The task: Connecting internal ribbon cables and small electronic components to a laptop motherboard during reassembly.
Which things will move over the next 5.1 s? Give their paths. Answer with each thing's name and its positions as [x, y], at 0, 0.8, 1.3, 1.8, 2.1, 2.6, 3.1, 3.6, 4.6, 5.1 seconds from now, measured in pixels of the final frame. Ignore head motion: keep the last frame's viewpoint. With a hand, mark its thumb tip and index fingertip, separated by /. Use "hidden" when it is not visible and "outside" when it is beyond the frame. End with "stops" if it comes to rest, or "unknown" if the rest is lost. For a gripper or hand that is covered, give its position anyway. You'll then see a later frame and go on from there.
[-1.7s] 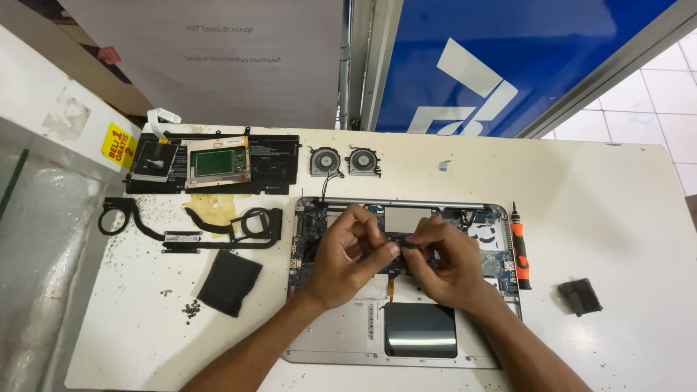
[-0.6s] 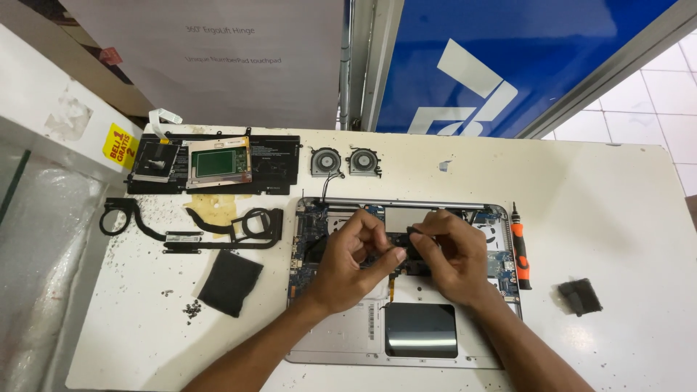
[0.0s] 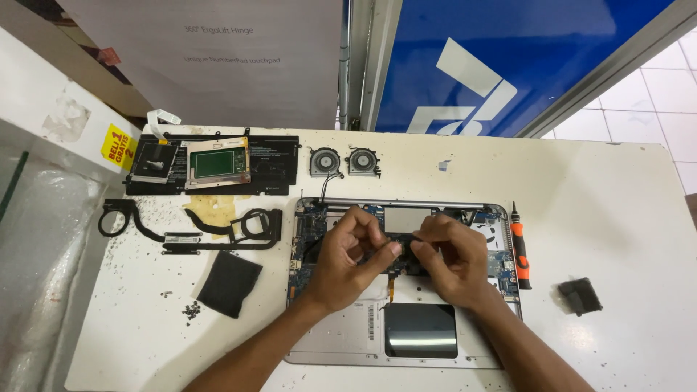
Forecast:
small black foam piece: [416, 237] [409, 239] [408, 243] [417, 238] [415, 238] [411, 231] [406, 247] [415, 232] [406, 239] [410, 234]
right hand: [415, 238]/[413, 240] [409, 241]/[408, 243] [404, 245]/[406, 246] [414, 240]/[415, 245] [414, 239]/[414, 241] [412, 236]/[412, 236] [402, 249]/[405, 249] [415, 237]/[415, 237] [408, 241]/[409, 242] [412, 236]/[411, 238]

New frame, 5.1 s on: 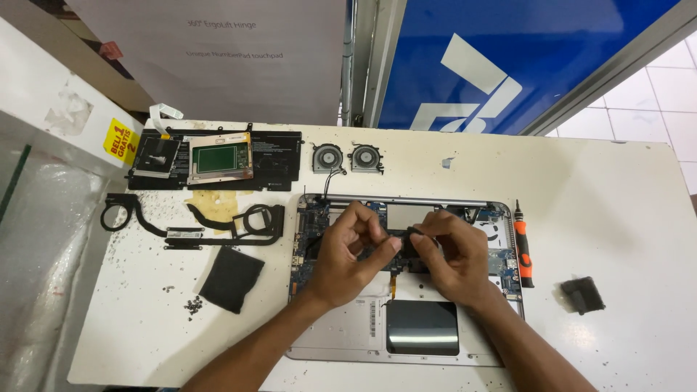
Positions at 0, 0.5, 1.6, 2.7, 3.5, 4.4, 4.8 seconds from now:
right hand: [416, 232]/[414, 235] [412, 238]/[411, 233] stops

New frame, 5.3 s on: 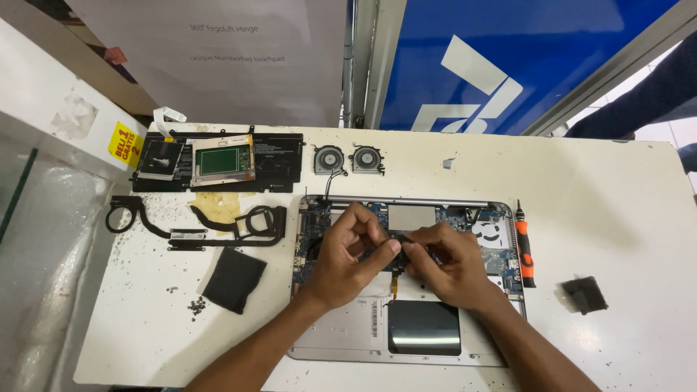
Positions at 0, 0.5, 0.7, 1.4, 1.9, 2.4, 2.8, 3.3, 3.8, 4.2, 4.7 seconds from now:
small circuit card with white label: [393, 236] [392, 237] [394, 236] [394, 235] [390, 229] [396, 236] [369, 211] [366, 208] [365, 201] [362, 200] [370, 205]
small black foam piece: [405, 240] [405, 241] [412, 232] [411, 232] [410, 228] [416, 214] [411, 215] [392, 218] [391, 232] [391, 244] [410, 235]
left hand: [396, 245]/[374, 239] [393, 244]/[374, 239] [394, 245]/[375, 240] [397, 244]/[373, 245] [394, 238]/[370, 228] [401, 248]/[378, 218] [374, 218]/[356, 210] [370, 216]/[354, 209] [370, 210]/[357, 201] [368, 210]/[356, 198] [373, 215]/[364, 203]
right hand: [407, 243]/[404, 239] [409, 244]/[404, 239] [415, 239]/[410, 234] [412, 239]/[408, 235] [411, 231]/[410, 226] [419, 216]/[416, 210] [418, 218]/[417, 209] [397, 220]/[391, 213] [401, 204]/[399, 203] [394, 244]/[387, 241] [411, 234]/[405, 230]

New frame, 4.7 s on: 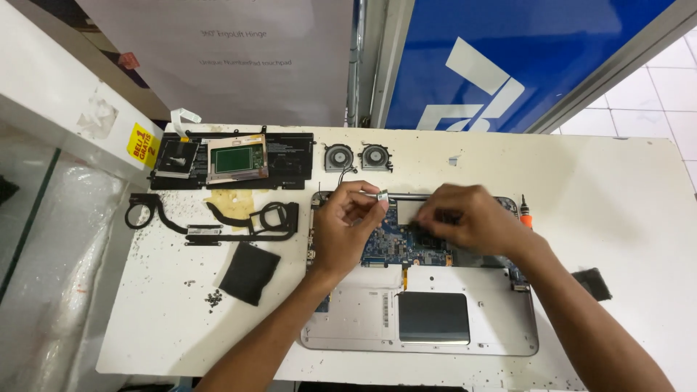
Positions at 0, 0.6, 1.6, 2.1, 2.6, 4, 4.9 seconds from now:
small circuit card with white label: [382, 196] [387, 198] [404, 204] [410, 213] stops
small black foam piece: [420, 225] [450, 175] [410, 213] [418, 213] stops
left hand: [385, 206]/[376, 195] [389, 206]/[383, 192] [404, 224]/[405, 209] [407, 223]/[410, 212] stops
right hand: [421, 225]/[416, 221] [449, 182]/[453, 167] [410, 224]/[411, 204] [420, 219]/[415, 217] [421, 218]/[416, 216] [420, 217]/[423, 219] [419, 216]/[420, 211]

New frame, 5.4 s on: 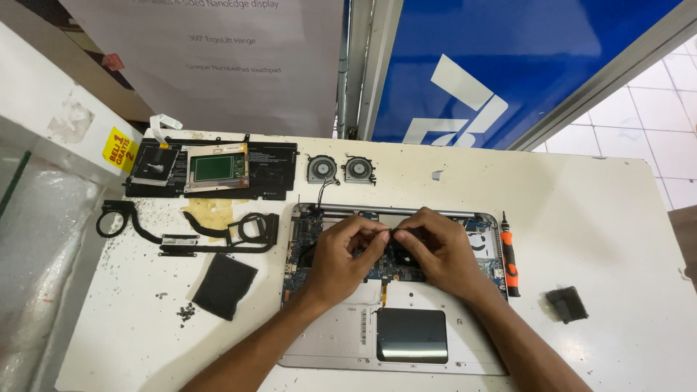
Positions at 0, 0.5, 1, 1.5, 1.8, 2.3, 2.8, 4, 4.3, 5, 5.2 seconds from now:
small black foam piece: [402, 232] [404, 234] [411, 234] [411, 234] [412, 234] [412, 234] [413, 235] stops

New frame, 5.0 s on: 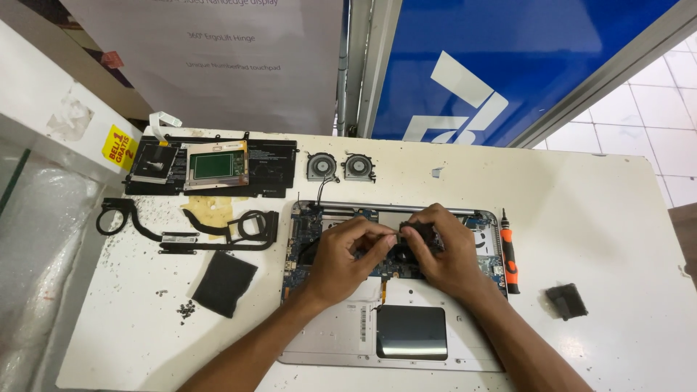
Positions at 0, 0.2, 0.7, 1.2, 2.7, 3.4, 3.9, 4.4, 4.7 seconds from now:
right hand: [405, 226]/[408, 224] [404, 229]/[405, 225] [402, 233]/[403, 230] [406, 227]/[408, 221] [407, 233]/[409, 231] [401, 235]/[405, 235] stops

